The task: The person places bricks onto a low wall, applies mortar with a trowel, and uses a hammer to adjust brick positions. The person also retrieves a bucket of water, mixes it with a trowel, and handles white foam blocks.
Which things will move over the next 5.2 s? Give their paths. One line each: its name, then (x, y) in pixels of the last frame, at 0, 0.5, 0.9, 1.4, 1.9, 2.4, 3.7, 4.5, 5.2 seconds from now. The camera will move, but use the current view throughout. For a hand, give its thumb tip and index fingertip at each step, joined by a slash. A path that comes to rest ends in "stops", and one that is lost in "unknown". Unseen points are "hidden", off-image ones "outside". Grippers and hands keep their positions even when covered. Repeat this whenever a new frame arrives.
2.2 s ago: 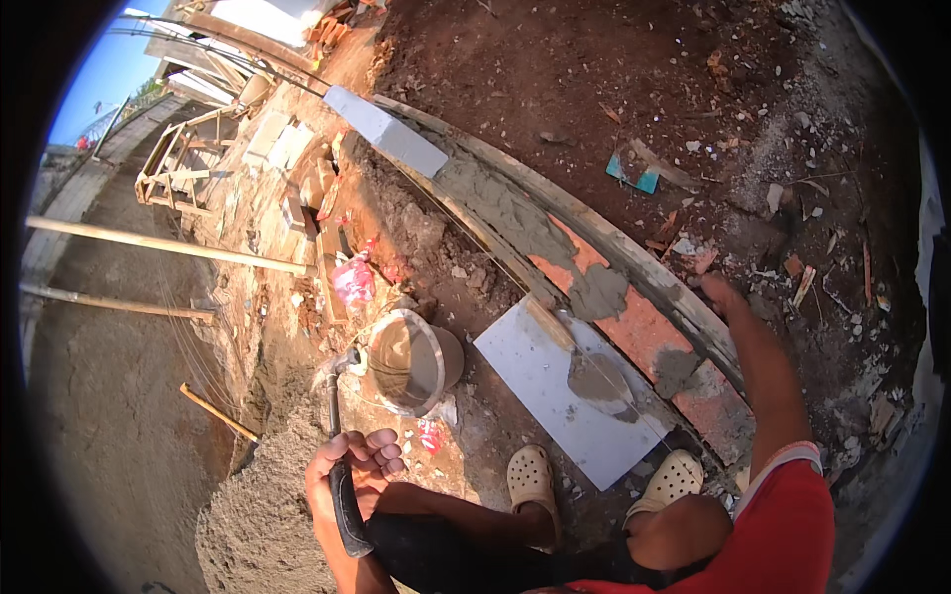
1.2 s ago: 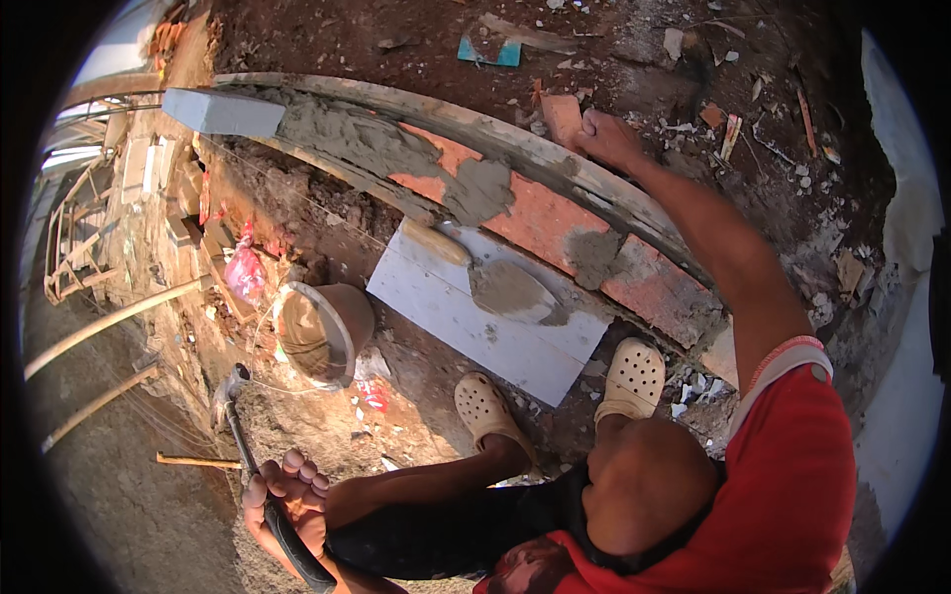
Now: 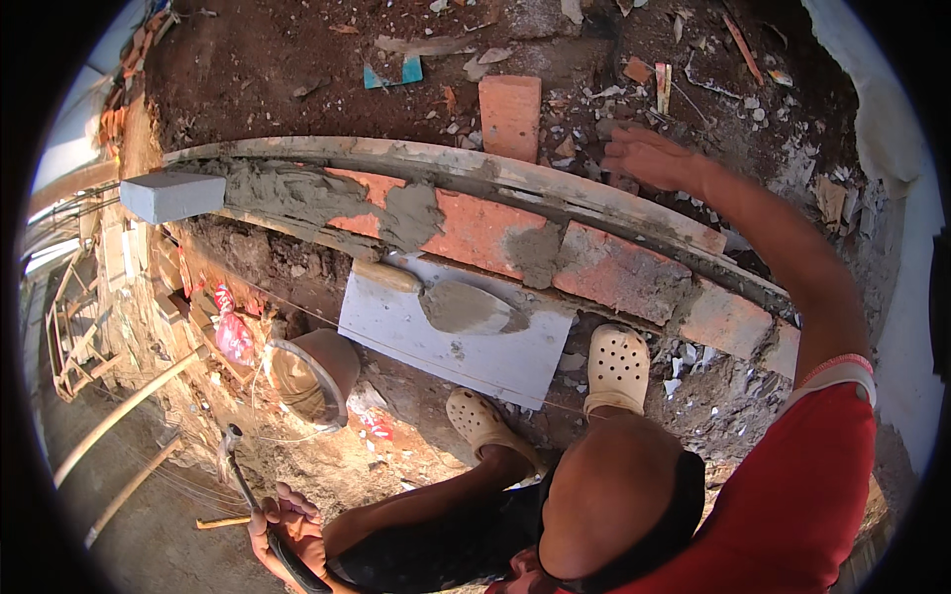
claw hammer with black grip: (257, 512) (263, 499) (262, 497) (258, 495) (247, 435) (265, 481) (278, 508) (267, 522) (269, 524)
red clay brick: (624, 181) (620, 190) (616, 182) (622, 187) (613, 183) (620, 179) (679, 120) hidden hidden
left hand: (257, 514)/(275, 517) (257, 492)/(276, 498) (257, 496)/(280, 501) (253, 495)/(275, 490) (263, 429)/(283, 429) (267, 485)/(285, 487) (275, 494)/(293, 503) (267, 519)/(289, 523) (272, 534)/(291, 542)
right hand: (622, 164)/(615, 158) (617, 187)/(612, 183) (618, 180)/(617, 179) (624, 179)/(616, 176) (599, 162)/(623, 160) (606, 156)/(634, 154) (684, 104)/(698, 98) unknown

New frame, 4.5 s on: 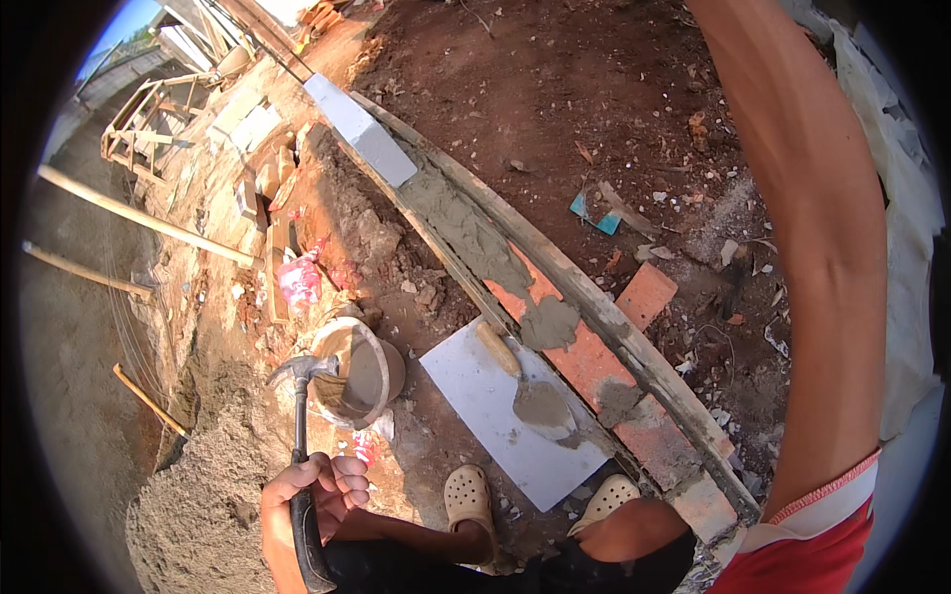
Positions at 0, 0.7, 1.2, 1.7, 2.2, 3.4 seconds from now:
claw hammer with black grip: (300, 460) (278, 460) (284, 492) (279, 495) (282, 480) (345, 391)
red clay brick: (645, 297) (642, 296) (645, 303) (521, 30) (485, 15) hidden
left hand: (306, 458)/(324, 476) (273, 470)/(289, 490) (286, 486)/(306, 507) (278, 488)/(300, 508) (285, 478)/(299, 495) (359, 391)/(367, 390)
right hand: outside (654, 298)/(667, 279) (647, 318)/(661, 299) outside (714, 312)/(718, 288) (753, 495)/(762, 495)

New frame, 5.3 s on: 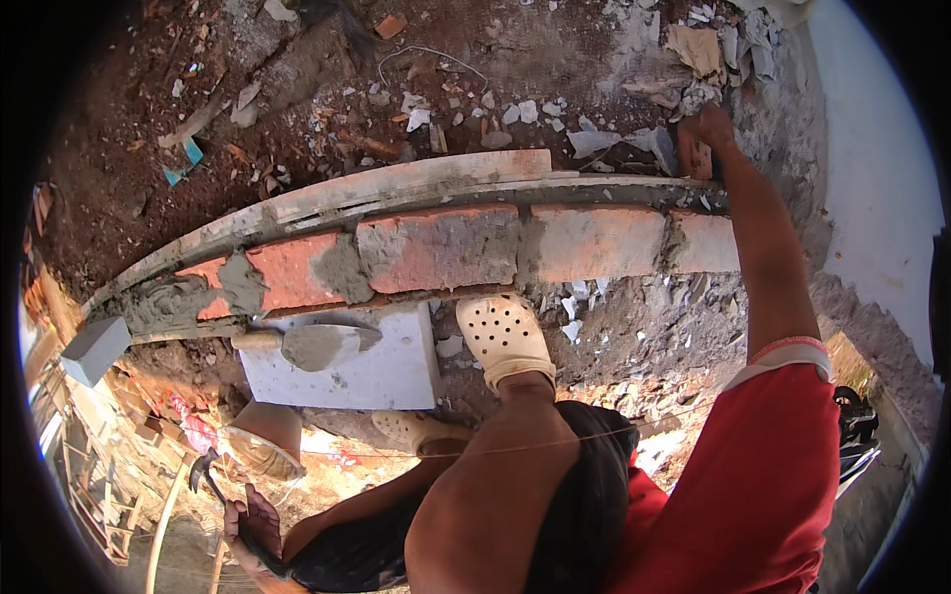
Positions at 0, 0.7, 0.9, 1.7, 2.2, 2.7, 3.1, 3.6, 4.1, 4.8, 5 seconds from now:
claw hammer with black grip: (230, 511) (225, 499) (227, 503) (231, 505) (229, 498) (229, 500) (228, 497) (222, 491) (237, 527) (268, 563) (266, 563)
red clay brick: (694, 151) (694, 151) (694, 152) (692, 147) (697, 144) (693, 146) (697, 146) (738, 117) (705, 76) hidden hidden
left hand: (225, 504)/(236, 506) (223, 491)/(233, 493) (226, 494)/(235, 495) (232, 497)/(245, 501) (228, 492)/(241, 494) (229, 497)/(243, 499) (233, 492)/(244, 496) (217, 487)/(229, 488) (230, 510)/(243, 514) (274, 556)/(281, 553) (267, 554)/(278, 552)
right hand: (683, 121)/(698, 119) (686, 115)/(699, 118) (689, 109)/(705, 109) (678, 108)/(699, 118) (684, 103)/(709, 116) (684, 119)/(699, 118) (687, 106)/(701, 110) (753, 85)/(756, 105) (740, 107)/(754, 73) unknown

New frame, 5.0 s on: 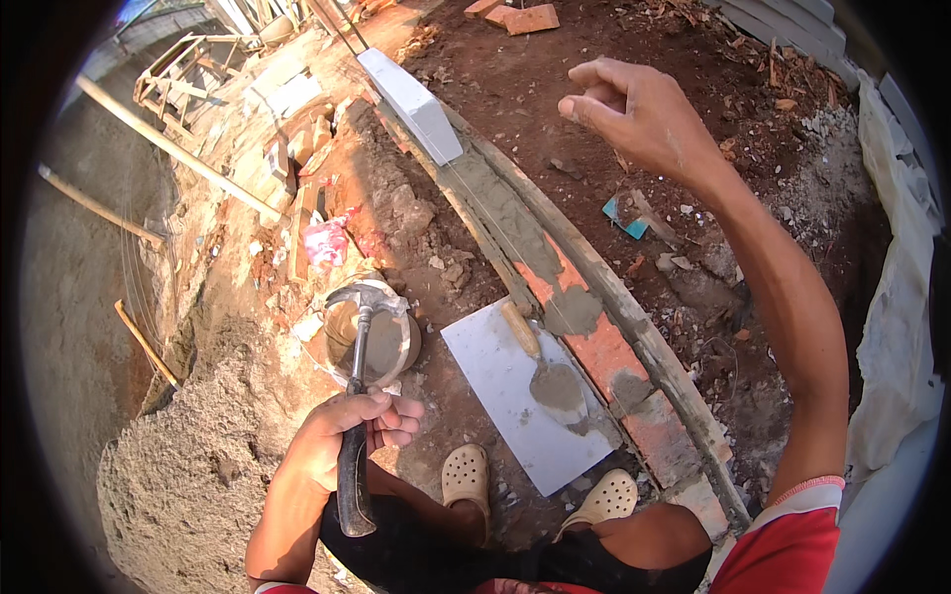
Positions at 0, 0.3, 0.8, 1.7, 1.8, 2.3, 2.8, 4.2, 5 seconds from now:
claw hammer with black grip: (355, 398) (394, 337) (507, 307) (705, 321) (695, 330) (712, 352) (708, 361) (710, 364) (650, 394)
left hand: (377, 400)/(391, 417) (415, 309)/(448, 337) (529, 401)/(531, 354) (670, 585)/(647, 558) (666, 584)/(644, 564) outside outside outside (559, 506)/(566, 475)
right hand: (569, 100)/(583, 70) (535, 420)/(527, 341) (550, 422)/(560, 399) (711, 381)/(717, 371) (706, 389)/(712, 378) (712, 401)/(720, 391) (708, 409)/(716, 405) (705, 414)/(716, 407) (664, 441)/(679, 424)

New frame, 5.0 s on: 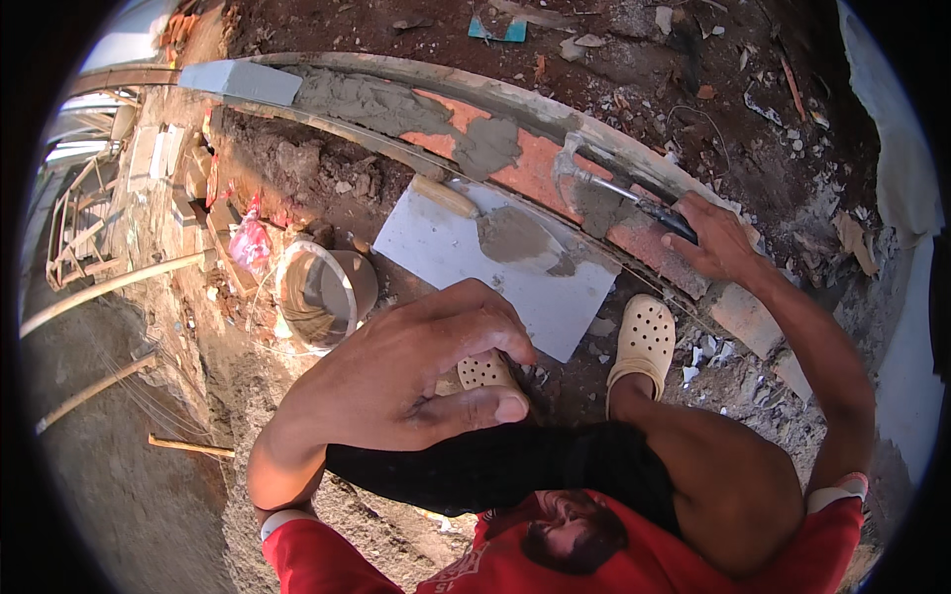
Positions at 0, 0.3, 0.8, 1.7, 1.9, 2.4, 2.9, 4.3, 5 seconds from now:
claw hammer with black grip: (627, 196) (618, 202) (633, 207) (628, 206) (615, 219) (538, 271) (542, 274) stops
wooden-handled trowel: (484, 217) (484, 217) (489, 212) (490, 212) (433, 216) (361, 269) (367, 253) (244, 210) (688, 65)
mortar bucket: (325, 294) (325, 294) (325, 294) (325, 294) (325, 294) (325, 294) (325, 294) (325, 294) (356, 304)
left hand: (523, 409)/(521, 357) (422, 236)/(420, 222) (447, 224)/(466, 198) (463, 218)/(482, 202) (405, 239)/(418, 212) (359, 281)/(372, 280) (388, 263)/(392, 261) (252, 239)/(281, 183) (339, 352)/(340, 354)
right hand: (671, 245)/(680, 218) (665, 249)/(673, 224) (676, 250)/(687, 230) (672, 243)/(675, 219) (667, 244)/(668, 220) (599, 280)/(587, 255) (607, 289)/(593, 261) (293, 269)/(294, 204) (777, 183)/(755, 131)

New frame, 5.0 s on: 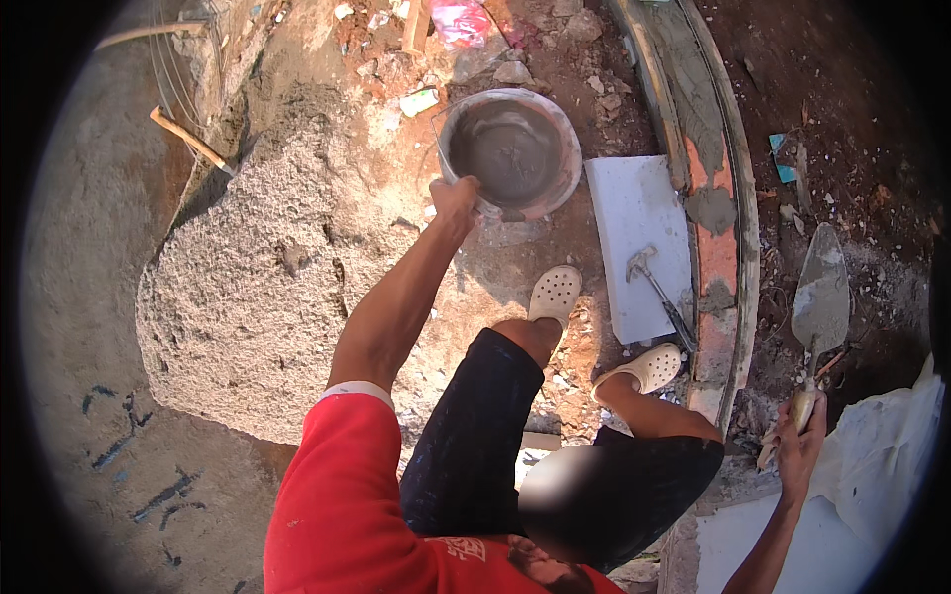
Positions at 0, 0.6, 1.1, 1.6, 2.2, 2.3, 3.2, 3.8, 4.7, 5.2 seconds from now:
wooden-handled trowel: (814, 339) (779, 470) outside (227, 94) hidden hidden hidden hidden hidden hidden
mortar bucket: (510, 156) (124, 411) hidden (159, 348) (104, 107) (109, 79) hidden hidden hidden hidden
left hand: (474, 184)/(468, 182) (86, 444)/(78, 435) unknown
right hand: (788, 414)/(800, 395) (758, 522)/(769, 506) outside (193, 159)/(264, 146) unknown

